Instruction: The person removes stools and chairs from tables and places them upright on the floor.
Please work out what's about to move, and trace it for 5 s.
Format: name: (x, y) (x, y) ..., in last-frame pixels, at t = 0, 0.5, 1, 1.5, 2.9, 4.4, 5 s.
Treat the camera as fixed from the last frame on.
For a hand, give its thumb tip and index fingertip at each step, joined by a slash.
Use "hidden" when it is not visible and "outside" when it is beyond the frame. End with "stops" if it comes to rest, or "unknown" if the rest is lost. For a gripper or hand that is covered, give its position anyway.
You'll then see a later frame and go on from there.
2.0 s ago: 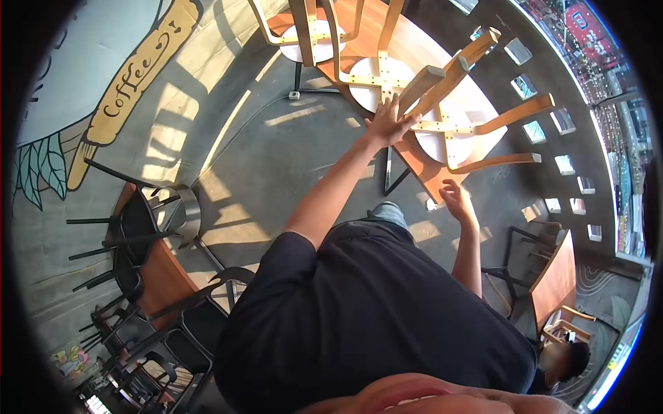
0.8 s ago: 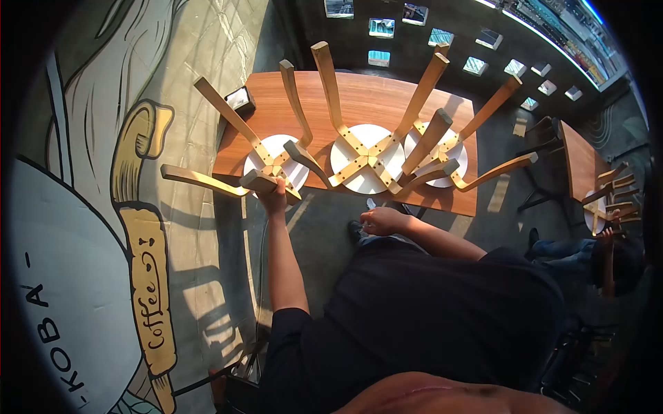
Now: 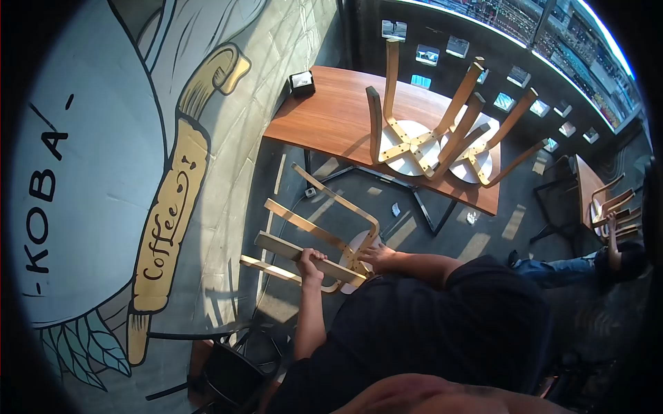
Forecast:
round stool with wooden legs: (331, 248) (323, 261) (334, 254) (334, 234) (310, 226) stops
round stool with wooden legs: (410, 145) (410, 145) (410, 145) (410, 145) (410, 145) (397, 252) (392, 283)
left hand: (312, 248)/(311, 254) (301, 257)/(303, 261) (224, 200)/(208, 199) (169, 179)/(147, 166) (298, 184)/(282, 173) (382, 284)/(375, 287) (379, 310)/(370, 310)
right hand: (373, 271)/(357, 259) (374, 281)/(356, 273) (360, 265)/(356, 268) (335, 236)/(329, 241) (439, 290)/(443, 291) (417, 273)/(404, 271) (434, 287)/(414, 298)

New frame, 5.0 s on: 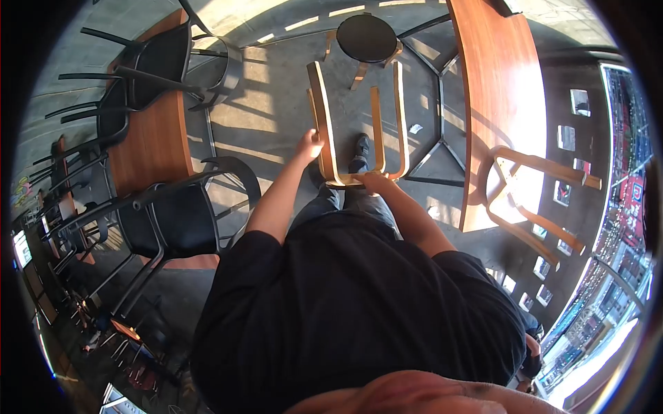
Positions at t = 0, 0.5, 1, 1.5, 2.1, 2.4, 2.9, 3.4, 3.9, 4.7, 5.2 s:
round stool with wooden legs: (355, 145) (368, 140) (372, 110) (375, 99) stops
round stool with wooden legs: (521, 197) (521, 197) (521, 197) (521, 197) (521, 197) (516, 193) (506, 216) (428, 231) (387, 226) (391, 185) (403, 165)
left hand: (322, 143)/(317, 134) (308, 225)/(308, 224) (336, 215)/(333, 213) (345, 185)/(347, 179) (459, 244)/(466, 238) (527, 247)/(537, 221) (510, 261)/(507, 258) (436, 278)/(433, 278) (392, 213)/(385, 202) (320, 291)/(320, 290) (327, 292)/(327, 290)
right hand: (372, 192)/(351, 176) (384, 127)/(369, 122) (374, 91)/(369, 85) (396, 169)/(396, 164) (405, 276)/(405, 272) (438, 281)/(441, 275) (464, 261)/(482, 250) (414, 255)/(415, 243) (393, 266)/(388, 257) (407, 184)/(401, 176) (420, 156)/(422, 147)

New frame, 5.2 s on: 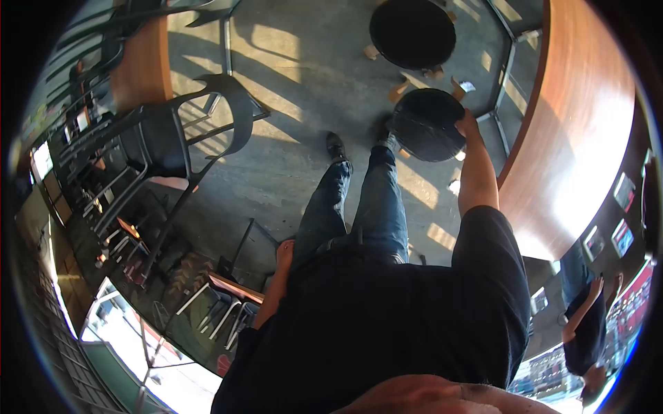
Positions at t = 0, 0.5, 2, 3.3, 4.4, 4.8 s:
round stool with wooden legs: (428, 124) (460, 123) hidden hidden hidden hidden
black plastic chair: (166, 145) (166, 145) (209, 152) (246, 89) (201, 116) (201, 113)
left hand: (290, 242)/(293, 239) (289, 219)/(291, 215) (190, 307)/(192, 297) (323, 251)/(326, 245) (323, 242)/(325, 236) (244, 213)/(244, 212)
right hand: (455, 121)/(462, 112) (392, 124)/(389, 123) (267, 90)/(275, 97) (268, 140)/(278, 127) (208, 157)/(214, 150) (309, 56)/(323, 47)

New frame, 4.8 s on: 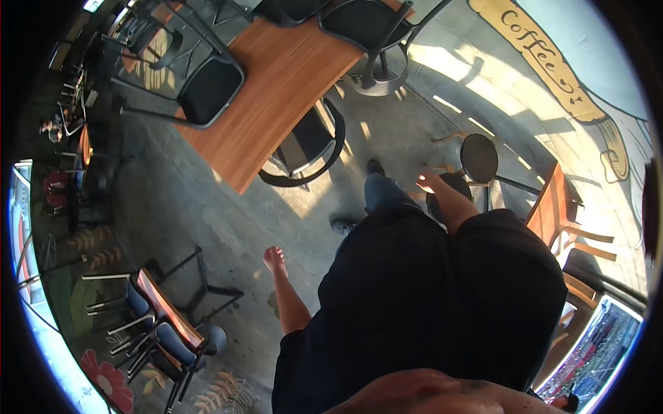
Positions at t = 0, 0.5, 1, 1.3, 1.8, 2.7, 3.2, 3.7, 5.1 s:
black plastic chair: (368, 26) (368, 26) (373, 19) (393, 10) (456, 29) (488, 126) (462, 88) (404, 65) (381, 63)
left hand: (276, 247)/(276, 247) (411, 98)/(412, 97) (460, 4)/outside outside/(461, 5) outside (380, 46)/(381, 58) (382, 138)/(385, 142) (377, 176)/(375, 173) (286, 291)/(280, 288)
right hand: (415, 183)/(421, 183) (440, 158)/(438, 157) (479, 145)/(477, 147) (478, 107)/(472, 113) (504, 117)/(496, 124) (525, 210)/(520, 223) (485, 123)/(490, 138) (417, 102)/(427, 109) (282, 215)/(279, 213)

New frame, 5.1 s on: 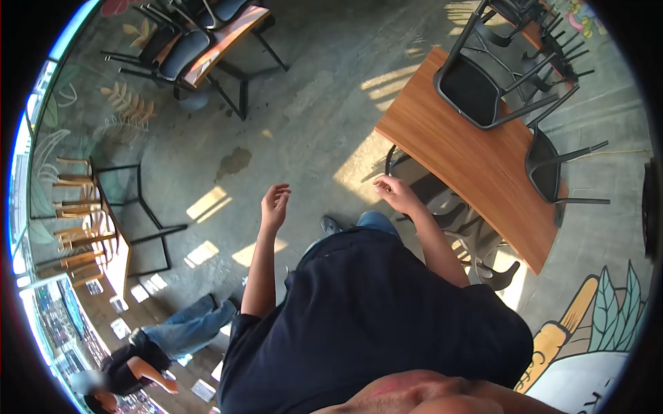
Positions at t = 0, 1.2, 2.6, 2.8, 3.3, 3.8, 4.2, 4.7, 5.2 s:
black plastic chair: (471, 90) (471, 90) (471, 90) (471, 90) (471, 90) (472, 80) (476, 11) (482, 11) (486, 44)
left hand: (287, 194)/(289, 187) outside outside outside (503, 14)/(505, 17) (460, 12)/(467, 15) outside (539, 50)/(538, 50) (521, 68)/(519, 68)
right hand: (377, 190)/(376, 185) (386, 14)/(382, 18) (471, 11)/(469, 14) (486, 30)/(485, 33) (477, 30)/(474, 33) (441, 12)/(438, 15) outside/(405, 2) outside (499, 31)/(495, 29)

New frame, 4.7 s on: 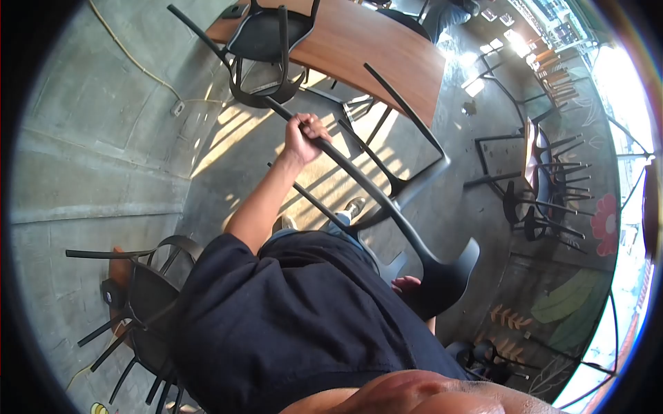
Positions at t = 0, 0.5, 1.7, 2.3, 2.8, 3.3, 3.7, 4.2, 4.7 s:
black plastic chair: (404, 202) (362, 165) (354, 113) (359, 110) (359, 110) (359, 110) (359, 110) (359, 110) hidden
black plastic chair: (267, 36) hidden (278, 32) (276, 56) (283, 142) (295, 168) (263, 125) (272, 91) (270, 72)
left hand: (309, 116)/(305, 124) (244, 209)/(247, 210) (297, 39)/(292, 30) (253, 53)/(244, 62) (180, 87)/(180, 97) (206, 126)/(205, 130) (185, 172)/(189, 172) (175, 240)/(177, 240) (232, 242)/(237, 243)
right hand: (427, 283)/(411, 280) (348, 198)/(348, 210) (326, 113)/(332, 121) (339, 164)/(333, 167) (323, 219)/(311, 218) (292, 209)/(286, 215) (235, 156)/(237, 155) (220, 99)/(229, 110) (230, 69)/(224, 80)

